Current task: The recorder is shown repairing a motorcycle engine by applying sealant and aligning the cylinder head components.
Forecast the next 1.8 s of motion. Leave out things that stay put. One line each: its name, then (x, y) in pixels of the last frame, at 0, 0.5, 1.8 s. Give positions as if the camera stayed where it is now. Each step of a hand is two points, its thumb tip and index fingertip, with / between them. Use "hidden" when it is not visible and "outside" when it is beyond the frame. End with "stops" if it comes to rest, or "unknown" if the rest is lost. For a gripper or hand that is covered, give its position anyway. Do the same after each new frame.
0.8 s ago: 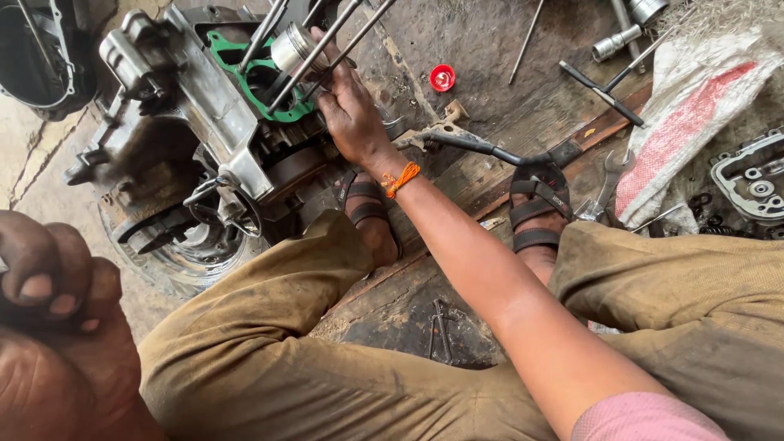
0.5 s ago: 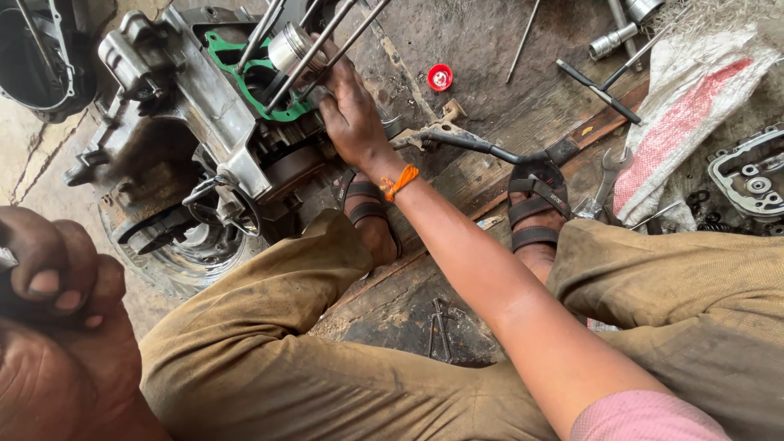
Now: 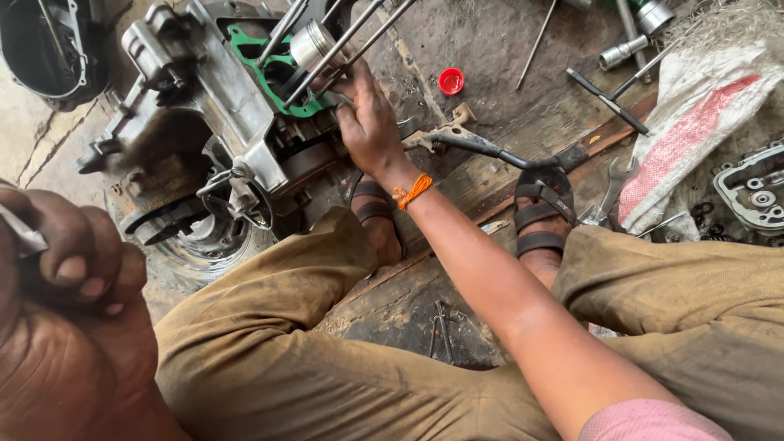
sealant tube: (20, 229) outside outside
right hand: (347, 106)/(351, 51) (351, 121)/(351, 85) (345, 100)/(352, 61)

